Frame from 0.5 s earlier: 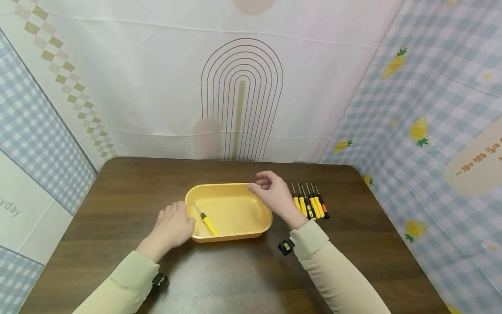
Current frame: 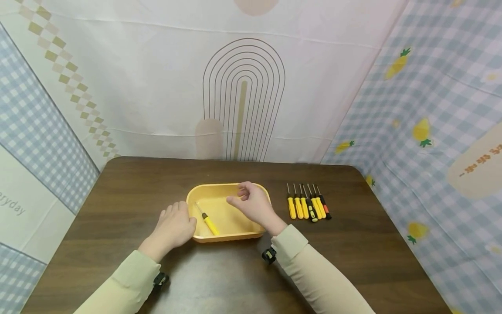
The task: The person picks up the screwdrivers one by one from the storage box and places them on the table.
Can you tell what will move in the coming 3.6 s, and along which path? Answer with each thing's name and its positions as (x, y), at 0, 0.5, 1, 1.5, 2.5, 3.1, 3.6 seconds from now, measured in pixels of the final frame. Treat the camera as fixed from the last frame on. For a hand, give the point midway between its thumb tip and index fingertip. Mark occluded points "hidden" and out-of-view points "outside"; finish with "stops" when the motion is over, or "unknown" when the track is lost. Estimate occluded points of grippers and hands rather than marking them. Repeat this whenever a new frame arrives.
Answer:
yellow-handled screwdriver: (207, 220) (207, 220) (207, 220) (218, 217) (261, 189) (313, 191) hidden
right hand: (234, 193) (218, 211) (214, 219) (222, 220) (264, 195) (314, 195) unknown

